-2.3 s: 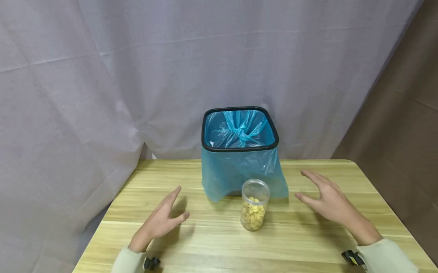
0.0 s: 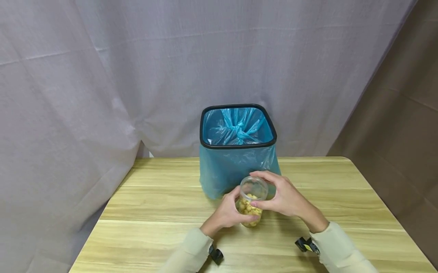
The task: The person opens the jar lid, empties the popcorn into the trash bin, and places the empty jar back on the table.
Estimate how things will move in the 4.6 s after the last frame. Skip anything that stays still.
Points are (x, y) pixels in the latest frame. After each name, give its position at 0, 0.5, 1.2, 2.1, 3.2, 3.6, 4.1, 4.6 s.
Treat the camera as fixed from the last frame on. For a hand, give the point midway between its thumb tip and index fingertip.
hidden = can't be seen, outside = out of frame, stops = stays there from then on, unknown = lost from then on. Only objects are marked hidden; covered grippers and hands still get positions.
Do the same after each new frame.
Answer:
clear plastic popcorn jar: (251, 206) (249, 206) (238, 206) (222, 209) (221, 210) (221, 212) (218, 220) (217, 210)
clear round jar lid: (254, 188) (253, 190) (250, 196) (242, 199) (242, 203) (242, 207) (238, 207) (236, 199)
left hand: (262, 200) (264, 201) (251, 205) (236, 208) (235, 209) (235, 212) (233, 219) (232, 211)
right hand: (257, 188) (256, 191) (254, 197) (247, 201) (245, 206) (247, 208) (244, 209) (243, 199)

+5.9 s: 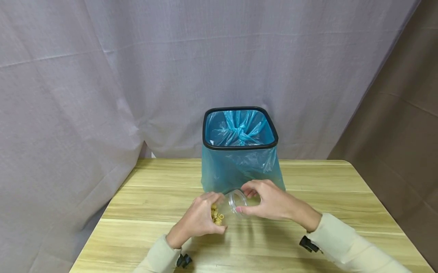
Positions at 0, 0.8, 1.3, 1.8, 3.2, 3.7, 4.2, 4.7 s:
clear round jar lid: (237, 201) (239, 204) (241, 202) (243, 206) (244, 207) (244, 206) (247, 204) (258, 202)
right hand: (245, 199) (247, 202) (247, 204) (248, 206) (248, 206) (249, 208) (250, 204) (261, 202)

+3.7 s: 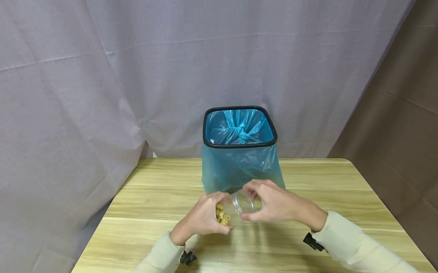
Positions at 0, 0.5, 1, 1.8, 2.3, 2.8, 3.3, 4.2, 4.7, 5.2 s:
clear plastic popcorn jar: (223, 212) (223, 211) (212, 210) (199, 211) (196, 209) (178, 195) (165, 163) (173, 128) (175, 124) (180, 120)
clear round jar lid: (244, 202) (246, 201) (258, 199) (268, 223) stops
left hand: (239, 213) (237, 212) (226, 210) (212, 207) (211, 207) (193, 192) (181, 163) (184, 125) (190, 122) (196, 119)
right hand: (248, 205) (250, 201) (261, 200) (272, 220) (273, 220) (294, 189) (292, 128) (268, 128) stops

